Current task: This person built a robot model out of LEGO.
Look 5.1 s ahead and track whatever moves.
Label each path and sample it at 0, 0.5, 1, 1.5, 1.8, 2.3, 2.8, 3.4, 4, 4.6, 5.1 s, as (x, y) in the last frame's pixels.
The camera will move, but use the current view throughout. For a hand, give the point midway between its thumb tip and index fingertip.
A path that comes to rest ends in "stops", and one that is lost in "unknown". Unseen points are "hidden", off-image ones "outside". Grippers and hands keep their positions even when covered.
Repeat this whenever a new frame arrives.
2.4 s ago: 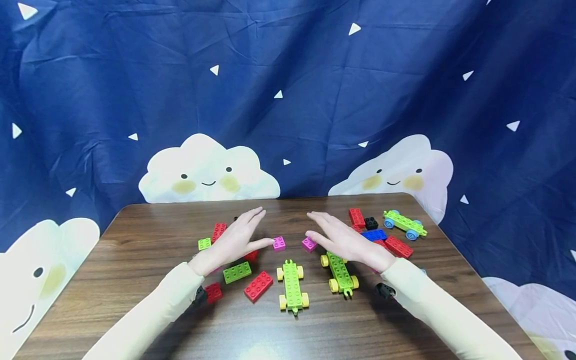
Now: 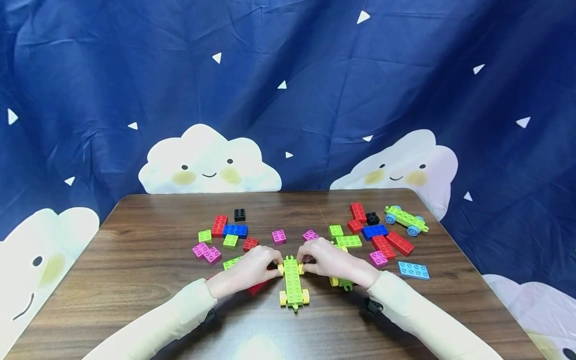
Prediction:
small pink square brick: (310, 236) (310, 236) (309, 236) (309, 237) (309, 236) (304, 240) (299, 251) (296, 259) (293, 262) stops
right hand: (306, 265) (316, 238) (316, 236) (316, 237) (316, 235) (310, 239) (305, 251) (301, 259) (298, 261) stops

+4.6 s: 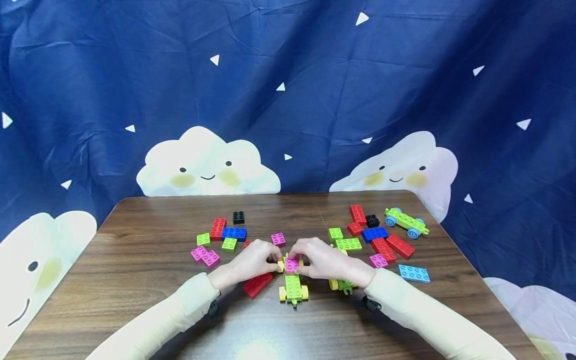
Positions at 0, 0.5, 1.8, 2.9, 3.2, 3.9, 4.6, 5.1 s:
lime green rectangular brick: (233, 267) (233, 267) (233, 267) (233, 267) (233, 267) (238, 267) (239, 266) (243, 259)
left hand: (288, 266) (289, 266) (289, 266) (286, 261) (273, 253) (249, 266) (248, 266) (251, 257)

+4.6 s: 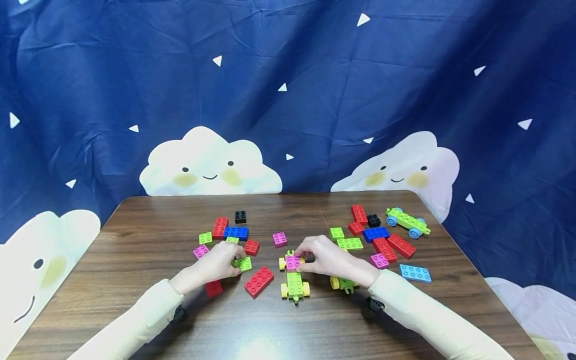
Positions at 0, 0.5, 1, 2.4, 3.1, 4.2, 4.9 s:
lime green rectangular brick: (240, 265) (244, 257) (260, 252) (285, 261) (286, 263) (286, 263) (293, 265)
left hand: (250, 265) (253, 256) (270, 251) (298, 259) stops

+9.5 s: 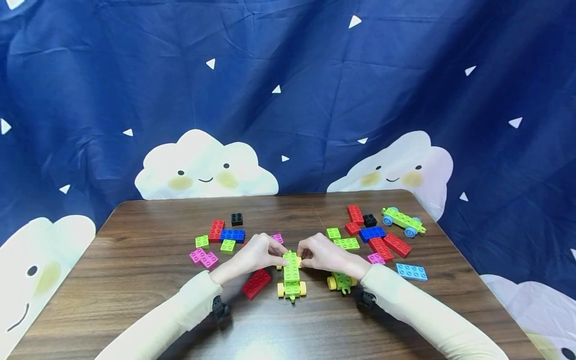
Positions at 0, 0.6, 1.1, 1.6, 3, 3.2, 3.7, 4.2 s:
small red square brick: hidden hidden hidden hidden (211, 292) (211, 288) (213, 281) (239, 262)
left hand: (295, 259) (295, 259) (295, 258) (295, 259) (235, 278) (228, 286) (225, 281) (250, 262)

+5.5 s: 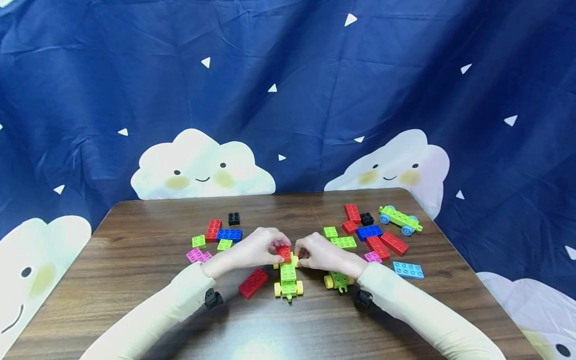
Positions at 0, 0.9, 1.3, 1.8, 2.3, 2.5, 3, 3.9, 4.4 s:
right hand: (304, 261) (303, 261) (304, 260) (304, 260) (303, 261) (303, 261) (303, 261) (312, 247) (332, 247)

